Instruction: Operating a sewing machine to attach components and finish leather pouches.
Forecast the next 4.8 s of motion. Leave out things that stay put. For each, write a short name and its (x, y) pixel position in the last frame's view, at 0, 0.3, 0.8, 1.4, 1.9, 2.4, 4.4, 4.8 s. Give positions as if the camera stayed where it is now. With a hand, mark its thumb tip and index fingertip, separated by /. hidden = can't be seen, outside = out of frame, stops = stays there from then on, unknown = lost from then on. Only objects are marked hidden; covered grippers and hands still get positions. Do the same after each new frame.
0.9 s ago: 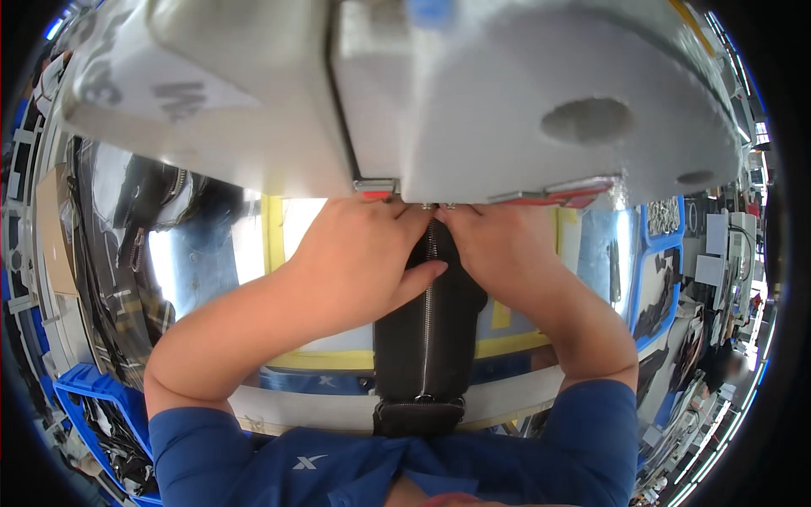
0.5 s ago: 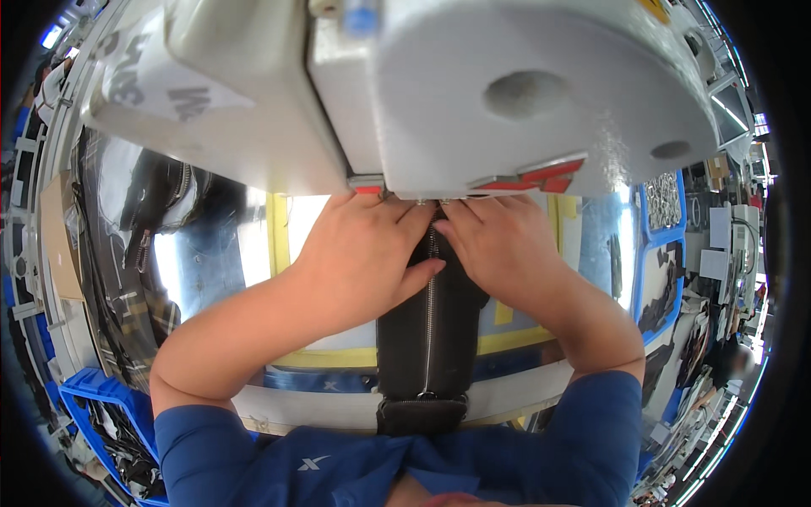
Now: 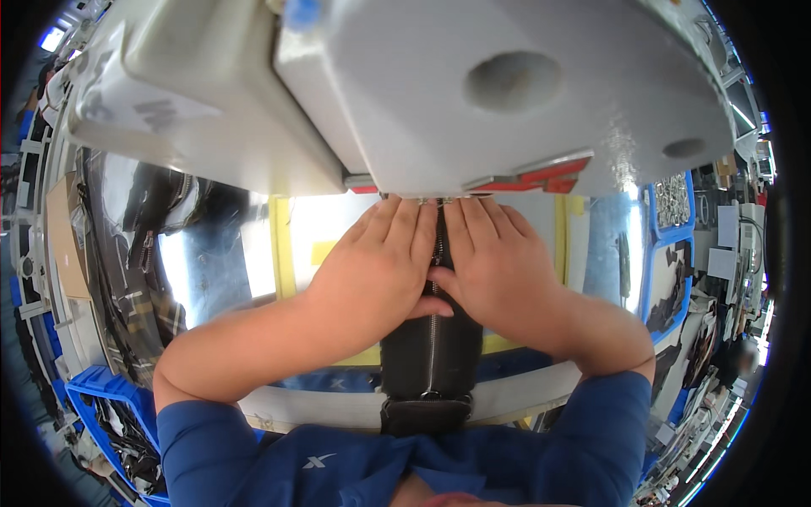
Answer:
long dark leather zipper panel: (433, 304) (434, 306) (435, 306) (435, 305) (440, 301) (423, 301) (444, 228) (444, 228)
zippered pouch piece with white lining: hidden hidden hidden hidden hidden (672, 120) (437, 295) (445, 313)
left hand: (441, 303)/(429, 206) (446, 321)/(421, 207) (439, 313)/(422, 196) (442, 301)/(422, 198) (437, 303)/(427, 194) (409, 308)/(405, 182) (394, 240)/(385, 215) (409, 266)/(405, 238)
right hand: (435, 273)/(452, 204) (436, 269)/(450, 201) (433, 267)/(445, 198) (437, 265)/(450, 197) (431, 282)/(449, 248) (504, 271)/(510, 263) (454, 308)/(443, 238) (464, 276)/(468, 241)

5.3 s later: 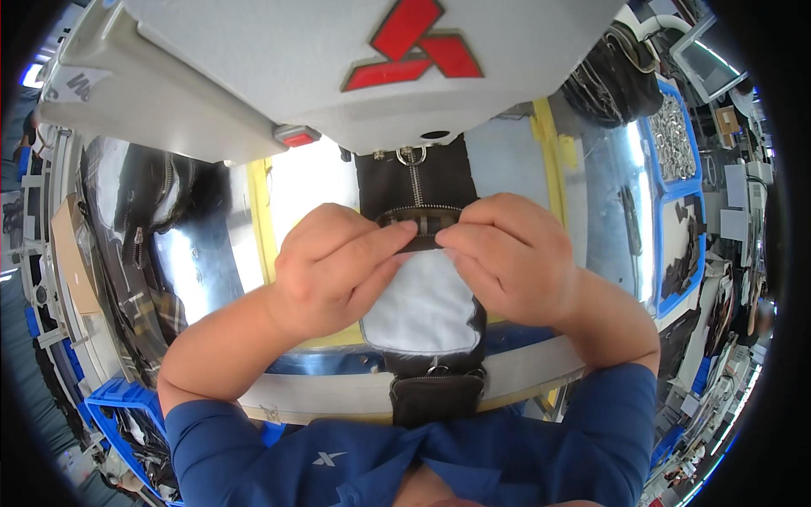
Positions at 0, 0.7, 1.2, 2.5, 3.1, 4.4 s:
left hand: (387, 252)/(398, 231) (409, 257)/(409, 239) (404, 258)/(408, 247) (407, 259)/(407, 250) (400, 248)/(401, 243) (403, 272)/(400, 255)
right hand: (460, 248)/(448, 238) (448, 250)/(442, 241) (440, 248)/(439, 242) (443, 252)/(444, 249) (445, 248)/(447, 246) (440, 266)/(437, 249)

